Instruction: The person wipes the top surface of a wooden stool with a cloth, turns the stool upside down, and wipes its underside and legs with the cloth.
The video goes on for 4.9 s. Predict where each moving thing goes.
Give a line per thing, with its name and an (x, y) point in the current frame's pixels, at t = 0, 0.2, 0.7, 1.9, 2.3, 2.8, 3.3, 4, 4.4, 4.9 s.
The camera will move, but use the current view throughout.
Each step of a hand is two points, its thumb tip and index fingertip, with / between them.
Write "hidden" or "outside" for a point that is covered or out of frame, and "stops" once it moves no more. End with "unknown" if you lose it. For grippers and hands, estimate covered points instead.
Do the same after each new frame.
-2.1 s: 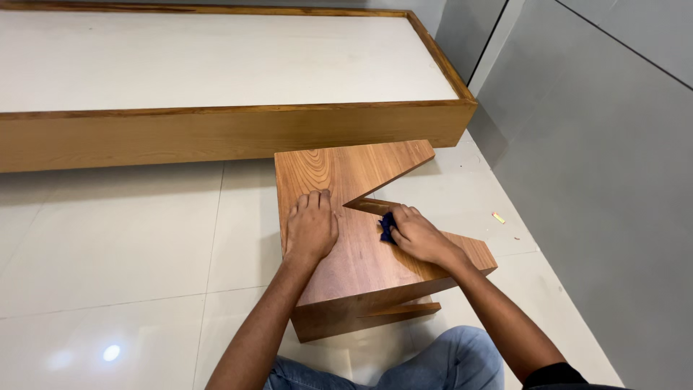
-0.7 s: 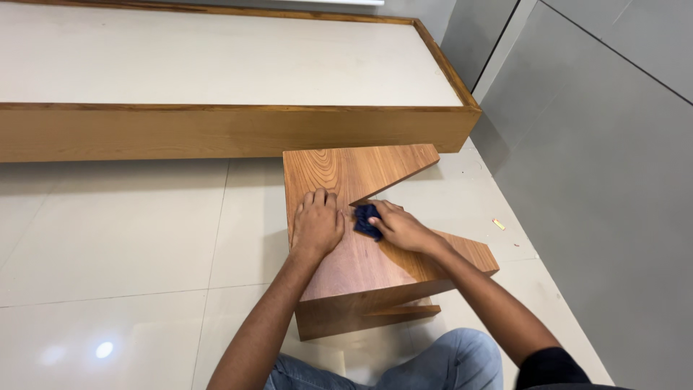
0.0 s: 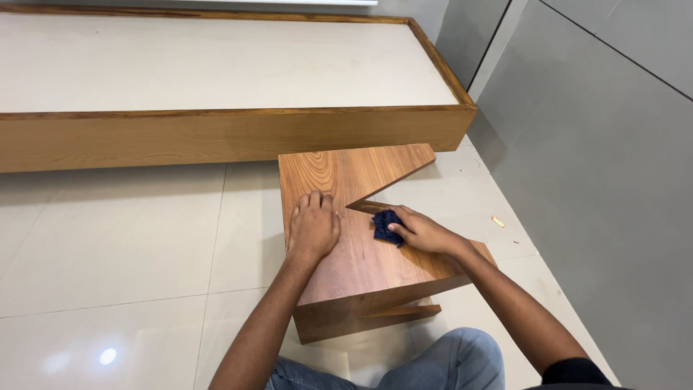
dark blue cloth: (387, 226) (376, 224) (369, 221) (387, 227) (375, 224) (416, 233) (427, 237) (460, 246) (453, 243) (485, 248)
left hand: (335, 214)/(326, 197) (333, 215)/(326, 199) (334, 213)/(326, 197) (333, 214)/(325, 198) (332, 213)/(325, 197) (332, 215)/(324, 201) (334, 214)/(325, 199) (332, 216)/(324, 201) (336, 215)/(325, 207) (358, 311)/(348, 253)
right hand: (387, 226)/(383, 211) (379, 224)/(374, 210) (370, 221)/(370, 206) (390, 229)/(385, 212) (378, 224)/(375, 207) (416, 234)/(413, 217) (429, 237)/(425, 220) (459, 244)/(456, 230) (458, 241)/(455, 228) (489, 248)/(498, 235)

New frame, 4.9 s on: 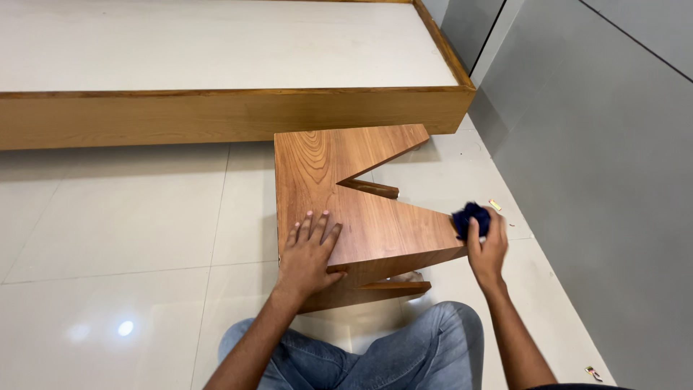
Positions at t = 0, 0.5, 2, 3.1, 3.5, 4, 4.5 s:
dark blue cloth: (470, 221) (423, 250) (341, 255) (340, 247) (327, 250) (307, 253) (385, 245)
left hand: (345, 275)/(336, 222) (341, 271)/(320, 240) (305, 261)/(302, 247) (283, 258)/(274, 232) (281, 260)/(270, 232) (280, 259)/(277, 237) (289, 263)/(288, 243)
right hand: (473, 220)/(483, 208) (410, 264)/(414, 245) (333, 271)/(327, 256) (328, 258)/(328, 245) (315, 265)/(314, 250) (295, 271)/(293, 256) (375, 256)/(374, 242)

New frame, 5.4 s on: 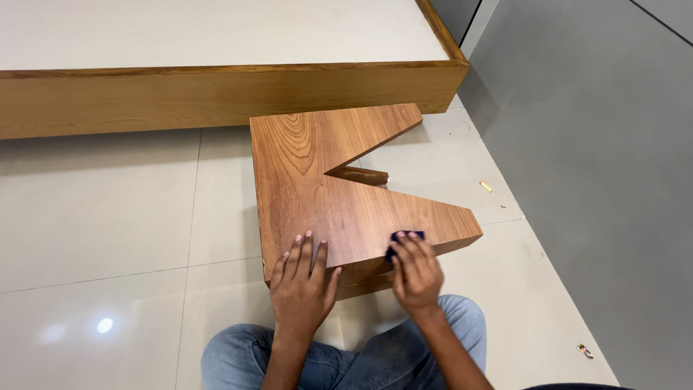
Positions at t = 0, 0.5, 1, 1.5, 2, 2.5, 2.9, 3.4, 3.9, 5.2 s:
dark blue cloth: (405, 243) (426, 240) (462, 238) (468, 239) (429, 241) (406, 240) (448, 225) (441, 241) (432, 233) (424, 215)
left hand: (337, 267)/(322, 242) (337, 266)/(323, 243) (336, 268)/(321, 243) (336, 268)/(322, 245) (335, 268)/(318, 248) (331, 264)/(315, 250) (321, 240)/(310, 241) stops
right hand: (397, 252)/(394, 242) (417, 252)/(415, 241) (455, 238)/(456, 228) (464, 239)/(463, 230) (423, 247)/(421, 238) (401, 247)/(401, 237) (446, 223)/(446, 216) (436, 247)/(432, 232) (425, 233)/(420, 218) (421, 216)/(424, 202)

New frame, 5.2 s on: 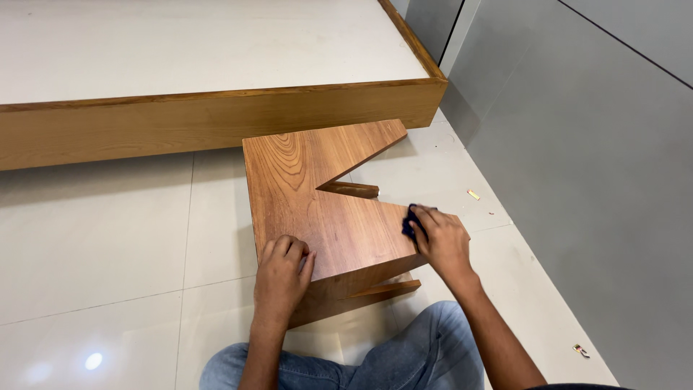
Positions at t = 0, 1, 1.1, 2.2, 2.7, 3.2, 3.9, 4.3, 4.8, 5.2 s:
dark blue cloth: (415, 222) (436, 224) (431, 221) (412, 248) (411, 243) (447, 235) (441, 236) (398, 247) (426, 236) (431, 234)
right hand: (412, 222)/(414, 209) (431, 218)/(435, 208) (430, 218)/(435, 208) (412, 246)/(412, 232) (412, 241)/(414, 229) (448, 232)/(451, 221) (441, 233)/(444, 222) (397, 244)/(399, 233) (428, 229)/(430, 220) (430, 227)/(432, 218)

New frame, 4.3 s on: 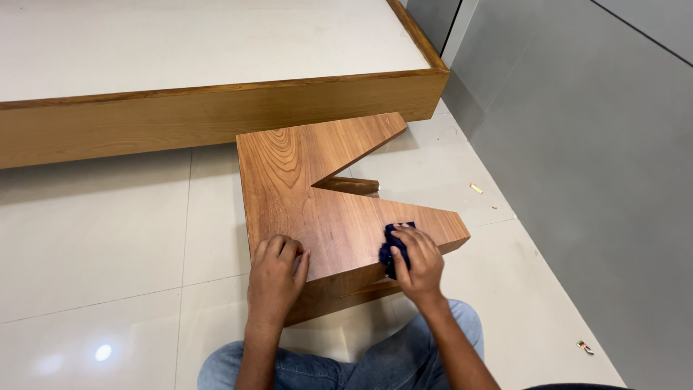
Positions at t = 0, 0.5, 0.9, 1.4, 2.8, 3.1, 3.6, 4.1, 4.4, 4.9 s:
dark blue cloth: (395, 247) (424, 236) (429, 234) (397, 243) (366, 228) (354, 245) (341, 229) (326, 213) (331, 253) (312, 236)
left hand: (306, 253)/(299, 249) (306, 254)/(299, 250) (306, 253)/(299, 250) (304, 253)/(297, 249) (304, 255)/(297, 252) (303, 255)/(296, 252) (300, 255)/(292, 253) (281, 263)/(277, 254) (273, 266)/(271, 250) (279, 268)/(269, 248)
right hand: (394, 244)/(396, 232) (426, 228)/(428, 219) (428, 226)/(430, 217) (397, 253)/(399, 224) (370, 228)/(362, 211) (360, 246)/(352, 228) (346, 231)/(338, 213) (329, 218)/(322, 202) (336, 257)/(326, 241) (321, 241)/(307, 225)

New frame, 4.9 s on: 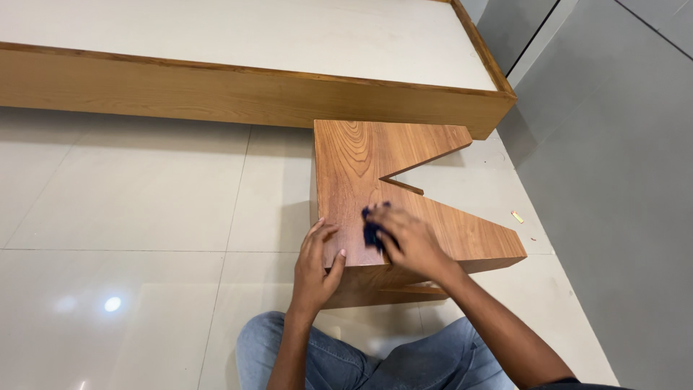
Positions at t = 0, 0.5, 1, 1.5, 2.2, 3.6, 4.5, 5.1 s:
dark blue cloth: (375, 227) (356, 215) (335, 219) (323, 245) (332, 241) (336, 197) (330, 172) (332, 154)
left hand: (340, 250)/(334, 230) (332, 253)/(301, 222) (344, 262)/(282, 229) (337, 267)/(280, 229) (322, 260)/(289, 229) (353, 231)/(349, 226) (360, 230)/(354, 211) (350, 192)/(346, 186)
right hand: (382, 233)/(372, 216) (361, 224)/(349, 206) (344, 225)/(328, 214) (332, 251)/(312, 244) (342, 247)/(324, 236) (346, 207)/(332, 195) (339, 175)/(323, 163) (334, 155)/(327, 145)

